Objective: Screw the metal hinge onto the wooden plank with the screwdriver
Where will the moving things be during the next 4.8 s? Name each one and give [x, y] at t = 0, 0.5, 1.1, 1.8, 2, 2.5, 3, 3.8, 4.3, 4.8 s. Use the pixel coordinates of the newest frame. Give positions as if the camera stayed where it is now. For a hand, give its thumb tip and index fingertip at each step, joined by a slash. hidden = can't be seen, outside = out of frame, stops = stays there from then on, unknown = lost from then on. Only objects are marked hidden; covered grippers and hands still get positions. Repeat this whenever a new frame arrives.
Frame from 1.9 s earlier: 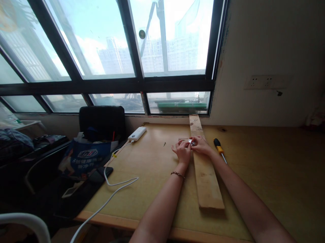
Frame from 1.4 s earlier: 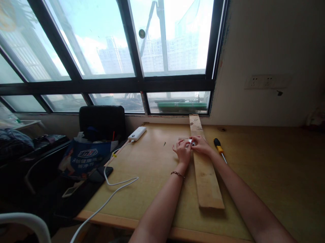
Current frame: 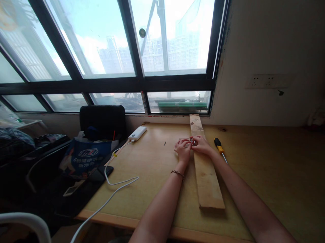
small thin wood piece: [184, 141] [184, 141] [184, 141] [184, 141] [184, 141] [184, 141] [187, 144] [160, 144] [163, 144] [166, 144]
left hand: [191, 143]/[191, 143] [191, 143]/[191, 142] [190, 144]/[190, 143] [186, 140]/[186, 140] [177, 140]/[177, 139] [166, 144]/[166, 145] [181, 140]/[180, 140] [153, 140]/[153, 140] unknown
right hand: [191, 147]/[191, 143] [191, 147]/[190, 142] [191, 147]/[190, 141] [190, 148]/[190, 143] [190, 148]/[190, 143] [190, 148]/[189, 143] [190, 149]/[190, 143] [190, 149]/[190, 137] [190, 148]/[189, 139] [190, 147]/[190, 137]

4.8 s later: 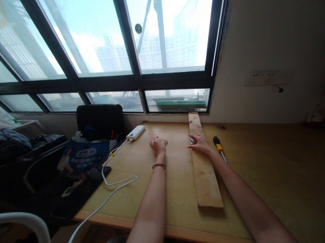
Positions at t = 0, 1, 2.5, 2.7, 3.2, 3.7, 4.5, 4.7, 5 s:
black and yellow screwdriver: [219, 146] [220, 148] [196, 132] [179, 119] [176, 118] [181, 121] [187, 121] stops
left hand: [160, 141]/[159, 137] [189, 152]/[191, 156] [205, 134]/[203, 134] [184, 114]/[185, 120] [182, 112]/[180, 117] [188, 117]/[185, 122] [195, 121]/[188, 124] [197, 123]/[188, 121] [195, 124]/[189, 119]
right hand: [188, 146]/[189, 135] [222, 157]/[225, 159] [202, 147]/[200, 147] [194, 138]/[196, 134] [191, 145]/[192, 137] stops

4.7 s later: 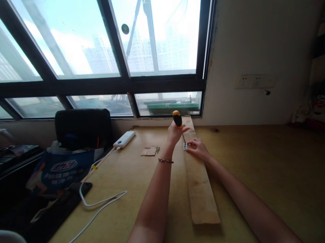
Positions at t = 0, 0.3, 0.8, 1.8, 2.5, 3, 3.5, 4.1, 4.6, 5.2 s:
left hand: [189, 128]/[180, 126] [187, 130]/[181, 124] [187, 126]/[181, 129] [182, 129]/[176, 123] [182, 127]/[175, 122] [182, 128]/[176, 125] [182, 129]/[178, 125] [186, 129]/[177, 125] [183, 130]/[179, 123] [182, 130]/[181, 124]

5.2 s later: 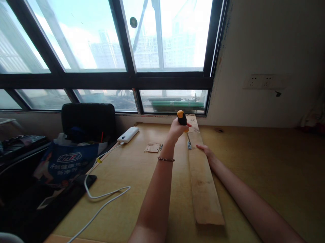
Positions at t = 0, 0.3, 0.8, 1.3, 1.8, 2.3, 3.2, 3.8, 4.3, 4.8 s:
black and yellow screwdriver: [184, 126] [182, 126] [181, 125] [182, 125] [186, 126] [187, 126] [185, 125] [184, 124] [184, 124] [178, 122]

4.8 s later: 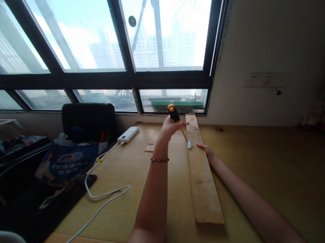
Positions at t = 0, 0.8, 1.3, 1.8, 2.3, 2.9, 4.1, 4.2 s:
black and yellow screwdriver: [178, 122] [184, 126] [194, 121] [223, 140] [222, 159] [223, 155] stops
left hand: [184, 125]/[180, 120] [190, 118]/[185, 116] [198, 127]/[196, 118] [218, 139]/[222, 132] [185, 145]/[184, 141] [191, 150]/[189, 142] [189, 143]/[191, 142] [189, 143]/[190, 142]
right hand: [196, 146]/[190, 147] [196, 145]/[190, 147] [205, 136]/[200, 138] [214, 138]/[210, 130] [219, 155]/[219, 155] [204, 146]/[197, 141] [195, 146]/[189, 146] [195, 146]/[189, 146]

